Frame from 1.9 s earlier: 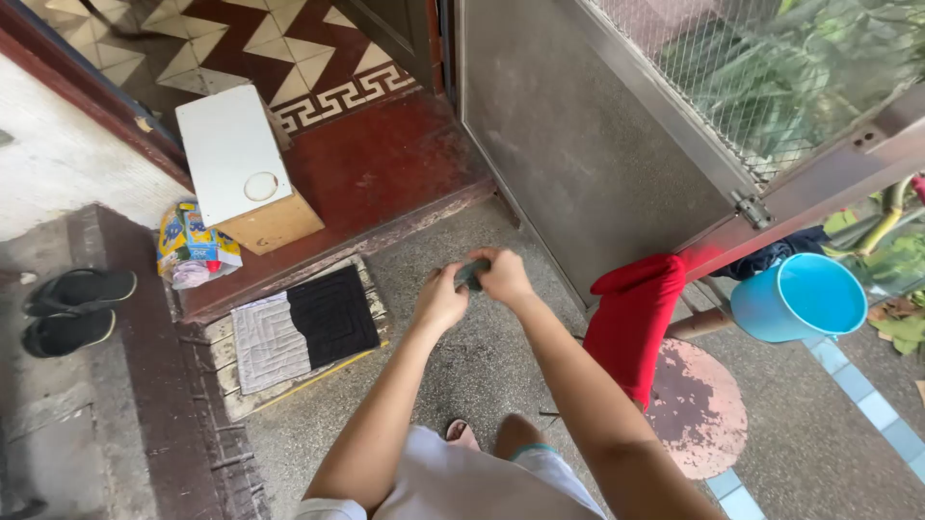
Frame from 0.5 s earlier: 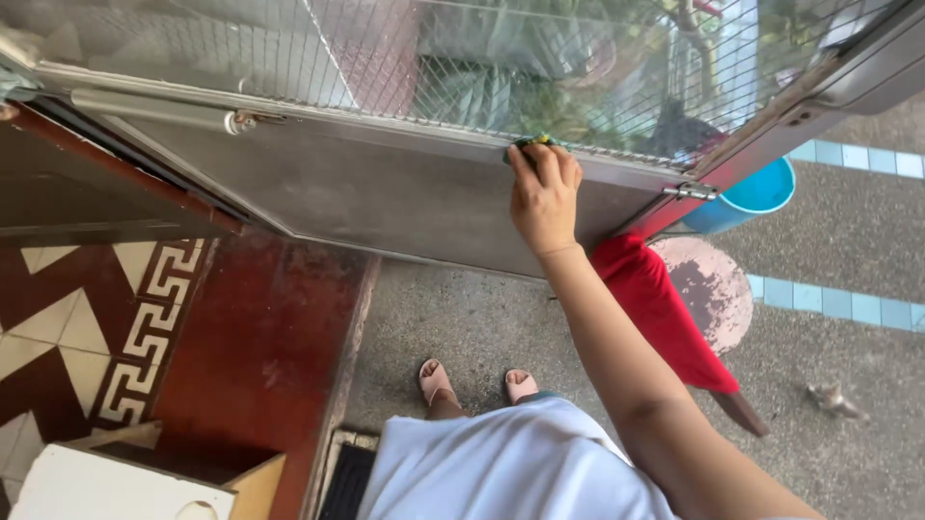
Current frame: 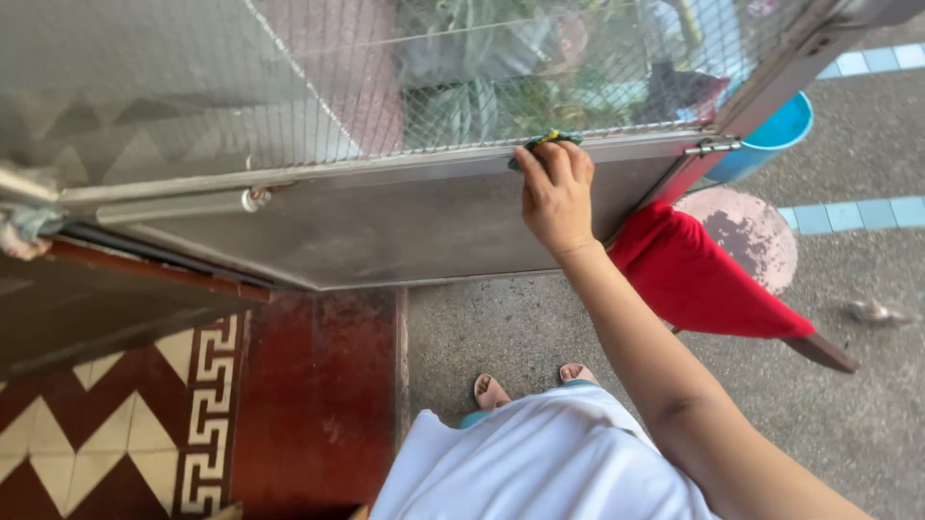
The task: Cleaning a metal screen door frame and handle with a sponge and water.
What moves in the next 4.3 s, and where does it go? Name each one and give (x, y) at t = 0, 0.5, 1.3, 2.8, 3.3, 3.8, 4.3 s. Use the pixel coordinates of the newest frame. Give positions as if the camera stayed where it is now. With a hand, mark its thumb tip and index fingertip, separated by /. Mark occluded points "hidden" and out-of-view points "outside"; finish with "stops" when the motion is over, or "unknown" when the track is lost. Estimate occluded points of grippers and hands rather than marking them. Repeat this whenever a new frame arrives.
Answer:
green and yellow scouring sponge: (545, 144) (654, 147) (619, 162) (380, 160) (459, 160) (328, 162) (377, 159)
right hand: (529, 179)/(520, 150) (623, 161)/(633, 148) (607, 177)/(611, 158) (386, 185)/(370, 160) (459, 168)/(450, 153) (343, 183)/(317, 161) (381, 176)/(372, 158)

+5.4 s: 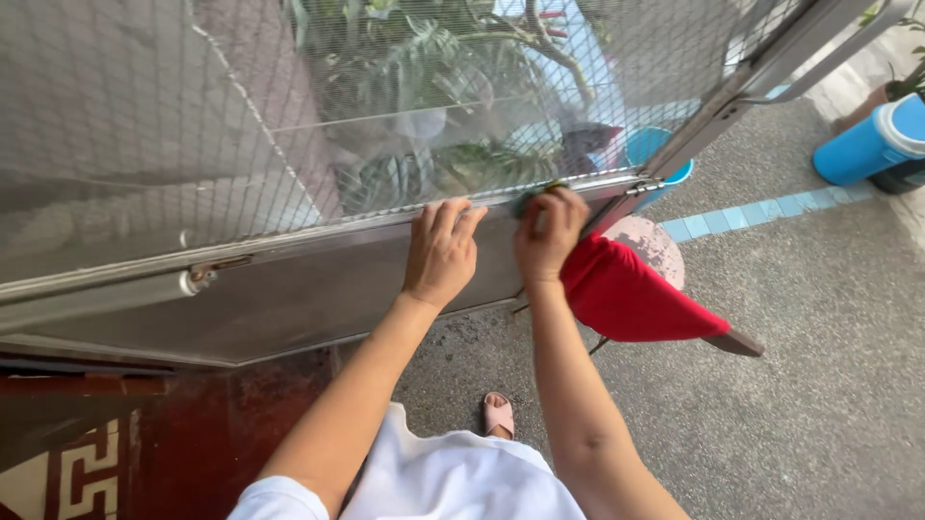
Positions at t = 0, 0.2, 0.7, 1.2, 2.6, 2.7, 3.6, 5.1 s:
green and yellow scouring sponge: (536, 196) (624, 181) (667, 161) (721, 134) (747, 139) (728, 139) (706, 158) hidden
left hand: (470, 236)/(484, 209) (483, 235)/(495, 211) (538, 232)/(555, 207) (569, 224)/(588, 196) (619, 217)/(651, 186) (623, 213)/(656, 181) (627, 213)/(655, 184) (795, 137)/(819, 109)
right hand: (537, 208)/(542, 201) (607, 188)/(612, 185) (663, 157)/(673, 152) (723, 143)/(742, 129) (757, 134)/(776, 123) (745, 136)/(764, 125) (727, 152)/(733, 148) (860, 64)/(855, 65)

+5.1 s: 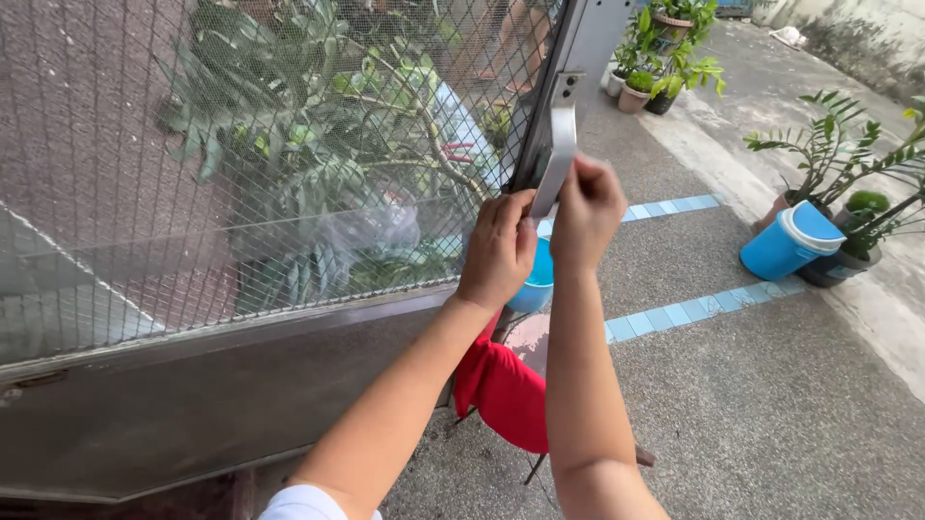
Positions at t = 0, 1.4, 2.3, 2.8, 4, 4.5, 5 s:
green and yellow scouring sponge: hidden (547, 130) (543, 207) (541, 209) (528, 229) (505, 270) (498, 295)
left hand: (527, 219)/(531, 195) (528, 225)/(530, 205) (524, 224)/(524, 210) (503, 224)/(515, 210) (474, 294)/(488, 274) (469, 302)/(484, 282) (461, 302)/(475, 284)
right hand: (570, 157)/(570, 158) (574, 105)/(580, 116) (565, 188)/(573, 194) (559, 198)/(572, 204) (536, 225)/(548, 217) (515, 264)/(523, 262) (504, 295)/(510, 295)

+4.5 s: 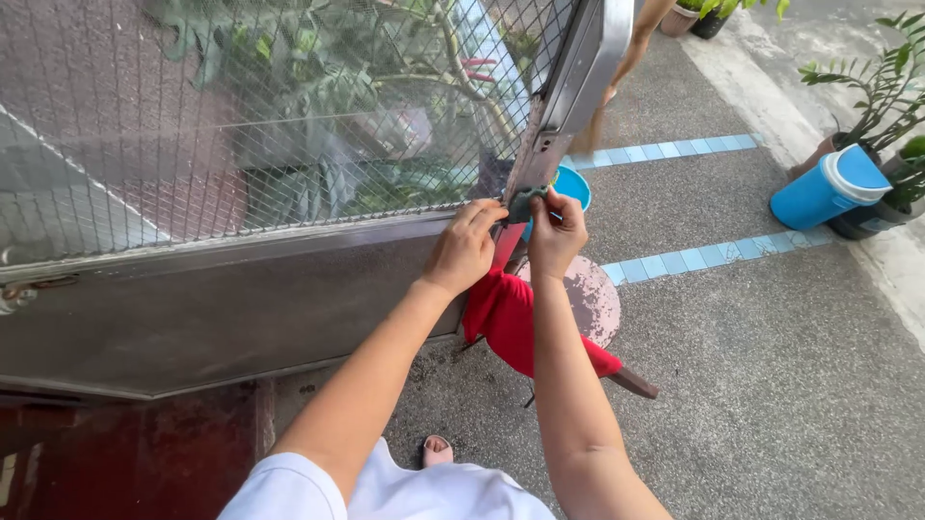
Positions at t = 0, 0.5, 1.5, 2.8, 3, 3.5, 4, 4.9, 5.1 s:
green and yellow scouring sponge: (526, 204) (515, 231) (502, 237) (497, 258) (481, 233) (428, 211) (420, 210) (298, 226) (266, 233)
left hand: (485, 234)/(502, 214) (477, 234)/(493, 216) (476, 239)/(489, 221) (469, 237)/(481, 219) (438, 235)/(449, 217) (328, 247)/(335, 225) (269, 249)/(267, 226) (193, 252)/(186, 224) (191, 254)/(186, 225)
right hand: (537, 198)/(546, 197) (522, 232)/(528, 232) (513, 235)/(519, 235) (501, 255)/(507, 254) (483, 232)/(491, 234) (436, 211)/(437, 201) (419, 212)/(415, 204) (311, 228)/(308, 226) (280, 236)/(274, 234)

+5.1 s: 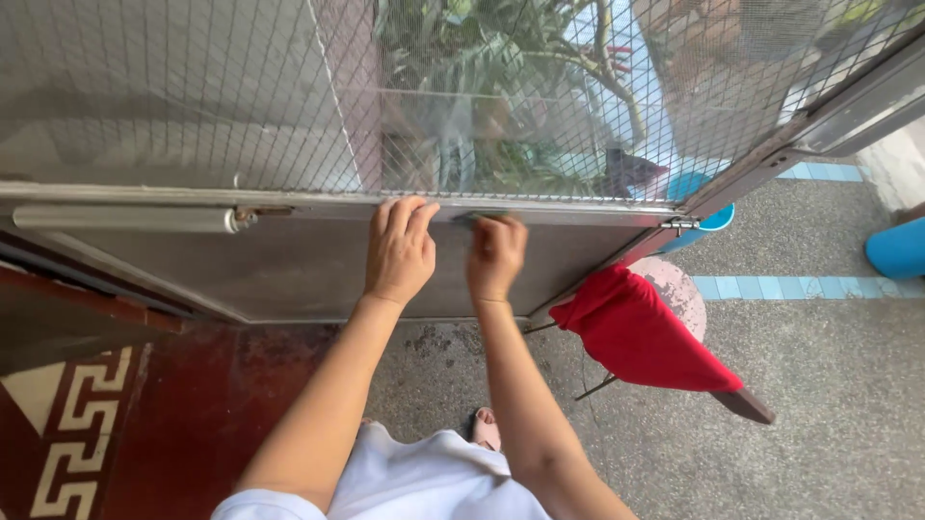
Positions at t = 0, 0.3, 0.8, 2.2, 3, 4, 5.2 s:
green and yellow scouring sponge: (478, 220) (597, 231) (626, 231) (395, 201) (298, 193) (92, 189) (92, 181)
left hand: (425, 230)/(434, 203) (435, 229)/(445, 203) (452, 233)/(469, 206) (336, 240)/(340, 215) (263, 242)/(254, 214) (93, 279)/(64, 254) (116, 262)/(110, 249)
right hand: (487, 224)/(489, 222) (588, 229)/(596, 228) (607, 231)/(634, 221) (409, 208)/(392, 192) (324, 202)/(297, 182) (111, 192)/(79, 179) (125, 203)/(100, 194)

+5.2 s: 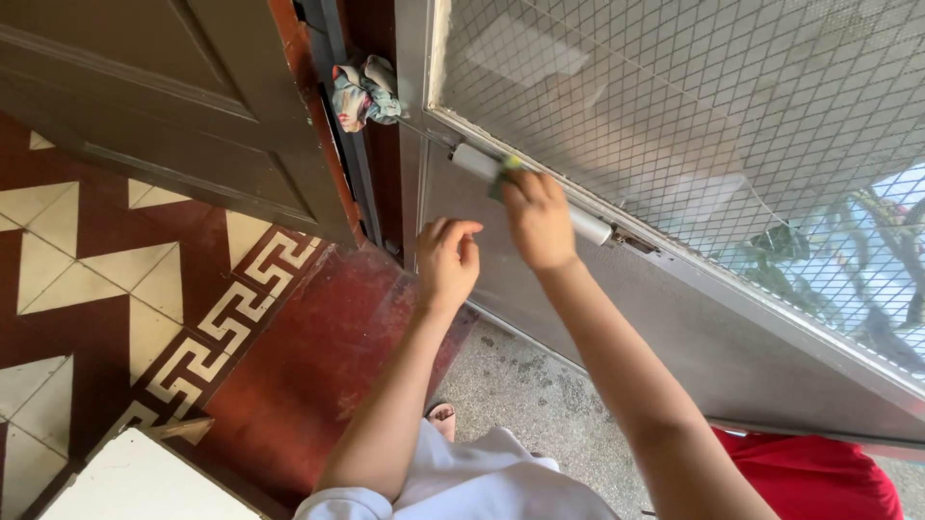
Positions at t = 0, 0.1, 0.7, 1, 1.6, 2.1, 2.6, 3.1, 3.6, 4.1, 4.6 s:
green and yellow scouring sponge: (506, 176) (555, 207) (491, 164) (586, 235) (771, 369) (863, 426) outside outside outside outside outside
left hand: (467, 236)/(473, 227) (478, 238)/(485, 228) (486, 244)/(493, 229) (528, 256)/(537, 245) (648, 332)/(663, 329) (724, 387)/(737, 392) (842, 455)/(870, 462) (895, 477)/outside outside outside outside
right hand: (512, 203)/(504, 188) (558, 228)/(552, 216) (500, 198)/(495, 181) (587, 259)/(581, 245) (767, 372)/(802, 377) (848, 422)/(884, 442) (912, 456)/outside outside outside outside outside

